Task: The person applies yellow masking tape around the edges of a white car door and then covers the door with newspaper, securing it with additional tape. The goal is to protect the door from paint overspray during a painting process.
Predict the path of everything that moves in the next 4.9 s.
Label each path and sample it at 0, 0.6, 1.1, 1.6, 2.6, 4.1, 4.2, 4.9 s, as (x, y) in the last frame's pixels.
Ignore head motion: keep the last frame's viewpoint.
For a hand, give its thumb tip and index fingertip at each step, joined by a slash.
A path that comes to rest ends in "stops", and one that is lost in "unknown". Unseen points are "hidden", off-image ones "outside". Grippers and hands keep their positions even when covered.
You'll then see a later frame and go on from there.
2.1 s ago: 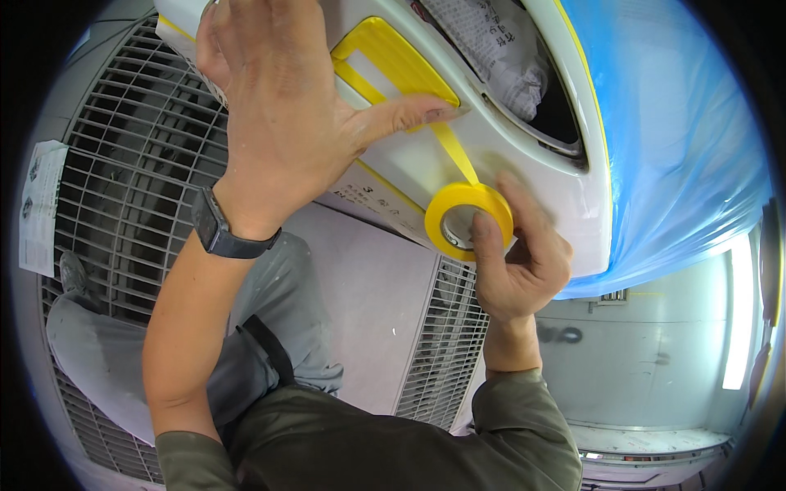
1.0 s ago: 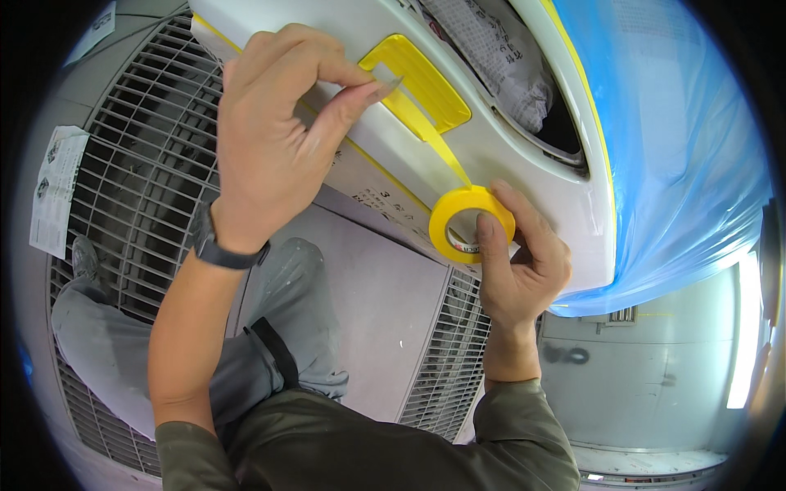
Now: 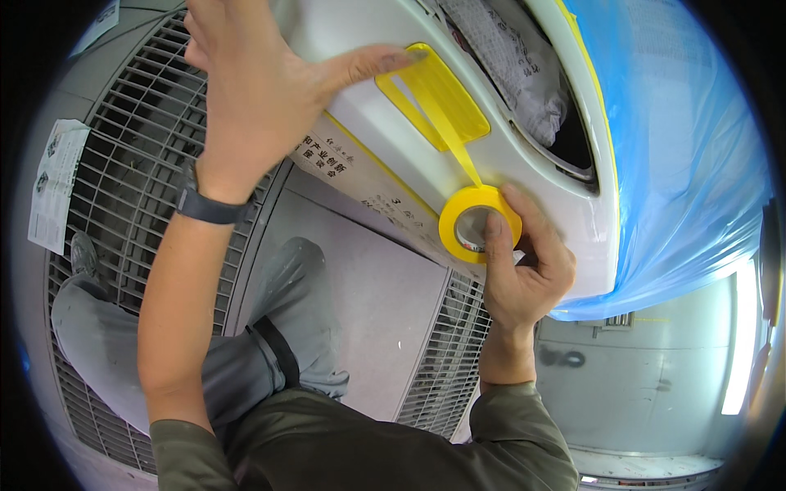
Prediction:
yellow masking tape roll: (479, 223) (475, 223) (454, 237) (469, 263) (482, 232) stops
left hand: (407, 81)/outside (436, 106)/outside (448, 134)/outside (404, 197)/(410, 192) (378, 80)/(333, 26) (388, 85)/(371, 76) (383, 83)/(366, 76) (364, 51)/outside
right hand: (488, 217)/(504, 188) (486, 218)/(500, 188) (459, 234)/(473, 205) (459, 261)/(475, 252) (490, 219)/(502, 201) stops

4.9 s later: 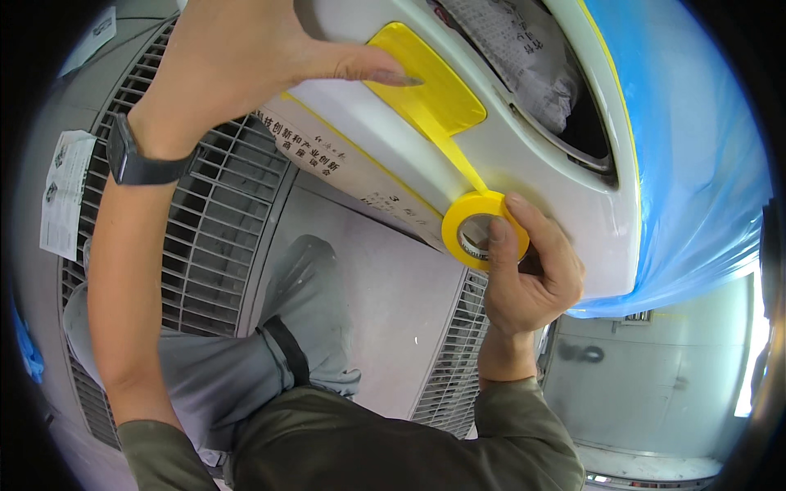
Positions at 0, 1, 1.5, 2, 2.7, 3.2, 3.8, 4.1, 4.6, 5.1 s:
yellow masking tape roll: (485, 230) (479, 230) (340, 338) (320, 348) (288, 313) (248, 277) (134, 270) (47, 135) hidden hidden
newspaper sheet with colour pictures: (65, 193) (65, 193) (65, 193) (65, 193) (65, 193) (76, 173) (63, 119) hidden hidden hidden
right hand: (495, 218)/(510, 196) (483, 222)/(505, 201) (328, 335)/(313, 317) (311, 350)/(300, 338) (288, 311)/(270, 303) (239, 289)/(233, 281) (110, 287)/(119, 299) unknown

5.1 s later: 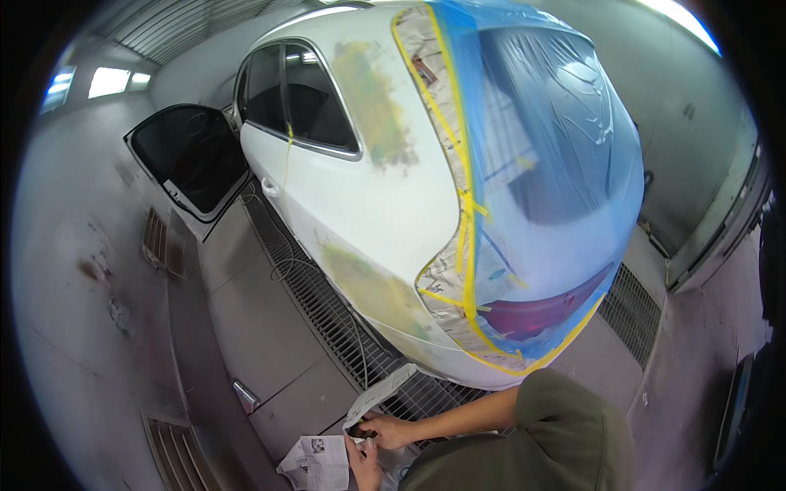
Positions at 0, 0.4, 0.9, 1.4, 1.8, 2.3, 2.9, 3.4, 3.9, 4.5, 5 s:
yellow masking tape roll: (398, 441) (330, 430) (276, 452) (274, 467) (298, 395) (282, 377) (260, 393) (263, 341) (230, 369) (231, 237) (286, 223)
newspaper sheet with colour pictures: (375, 403) (306, 446) (241, 471) (224, 487) (258, 452) (255, 426) (229, 405) (216, 395) (218, 361) (217, 287) (206, 189)
left hand: (367, 441)/(344, 431) (343, 469)/(312, 445) outside/(266, 469) outside/(253, 471) outside/(271, 483) (258, 451)/(269, 437) (254, 417)/(236, 428) (220, 449)/(209, 434) (236, 403)/(237, 393) (201, 326)/(200, 328) (179, 175)/(179, 174)
right hand: (359, 447)/(358, 438) (323, 457)/(325, 445) (274, 479)/(278, 468) (266, 476)/(268, 468) (300, 440)/(281, 412) (304, 408)/(280, 405) (273, 413)/(273, 410) (272, 367)/(273, 367) (249, 392)/(247, 388) (227, 253)/(234, 256) (272, 230)/(277, 231)

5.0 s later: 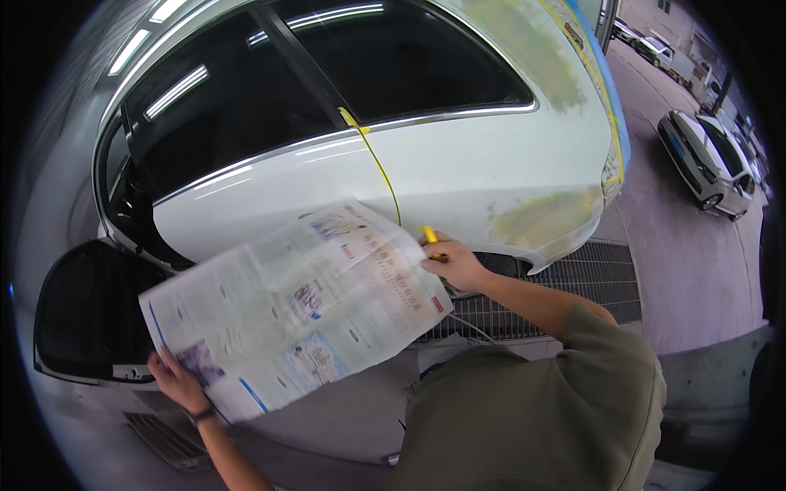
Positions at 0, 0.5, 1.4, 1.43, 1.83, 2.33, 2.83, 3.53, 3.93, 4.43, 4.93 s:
yellow masking tape roll: (434, 244) (467, 239) (535, 229) (534, 228) (537, 234) (566, 347) outside hidden hidden outside outside
newspaper sheet with colour pictures: (298, 309) (305, 166) (356, 92) (359, 92) (354, 91) (434, 201) (520, 475) outside outside outside outside
left hand: (163, 352)/(159, 351) (143, 106)/(136, 103) outside outside outside (303, 8)/outside (597, 365)/(620, 369) outside (578, 481)/(578, 490) outside outside
right hand: (421, 267)/(422, 264) (450, 221)/(434, 222) (487, 205)/(495, 213) (489, 204)/(496, 211) (501, 205)/(507, 213) (549, 348)/(538, 349) outside outside outside outside outside

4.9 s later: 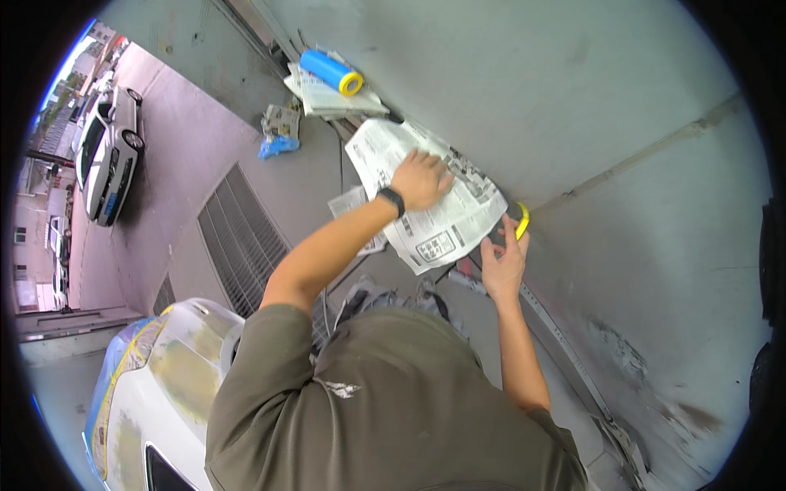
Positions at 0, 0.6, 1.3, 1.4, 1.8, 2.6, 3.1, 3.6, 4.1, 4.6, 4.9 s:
yellow masking tape roll: (521, 227) (498, 297) (453, 302) (454, 301) (439, 300) (308, 286) (303, 394) (293, 470) (302, 490) (325, 467) (325, 449)
newspaper sheet with colour pictures: (424, 194) (404, 188) hidden hidden hidden (407, 199) stops
large black-and-white newspaper sheet: (352, 214) (352, 214) (352, 214) (354, 210) (358, 223) (244, 305) outside outside outside outside outside
left hand: (449, 177)/(446, 164) (387, 191)/(385, 176) (347, 219)/(330, 217) (346, 211)/(331, 209) (371, 251)/(371, 245) (326, 336)/(292, 290) (341, 443)/(292, 393) outside/(289, 467) outside/(299, 487) outside/(322, 468) (349, 478)/(328, 459)
right hand: (486, 242)/(505, 216) (473, 307)/(484, 296) (438, 324)/(444, 302) (439, 325)/(445, 302) (425, 322)/(431, 301) (307, 324)/(315, 318) (314, 430)/(314, 419) (314, 489)/(310, 481) outside (339, 488)/(339, 478) (342, 468)/(342, 462)

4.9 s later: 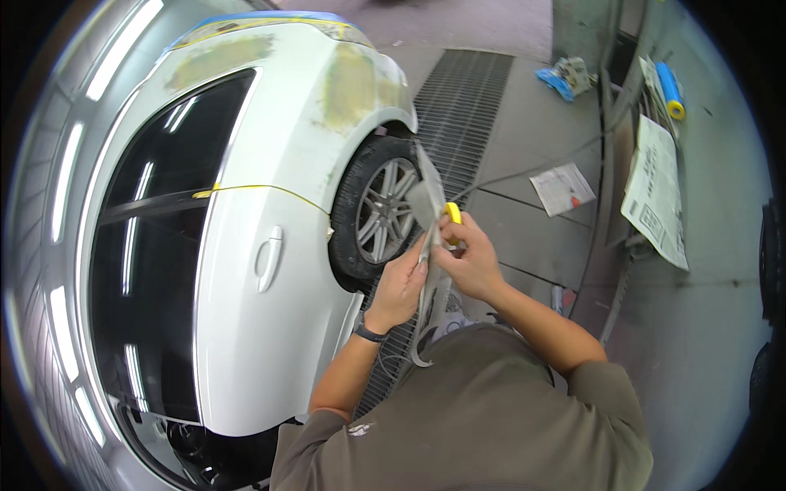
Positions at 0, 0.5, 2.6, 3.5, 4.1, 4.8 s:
yellow masking tape roll: (453, 218) (483, 117) (363, 50) (372, 43) (394, 54) (350, 49)
large black-and-white newspaper sheet: (429, 227) (420, 221) (338, 185) (326, 211) (305, 225) (322, 238)
left hand: (423, 263)/(428, 231) (314, 217)/(313, 206) (208, 201)/(184, 182) (239, 238)/(213, 219) (249, 298)/(221, 293) (258, 381)/(260, 391)
right hand: (435, 249)/(441, 245) (483, 143)/(491, 140) (351, 73)/(354, 66) (355, 64)/(360, 57) (385, 61)/(387, 56) (349, 60)/(350, 59)

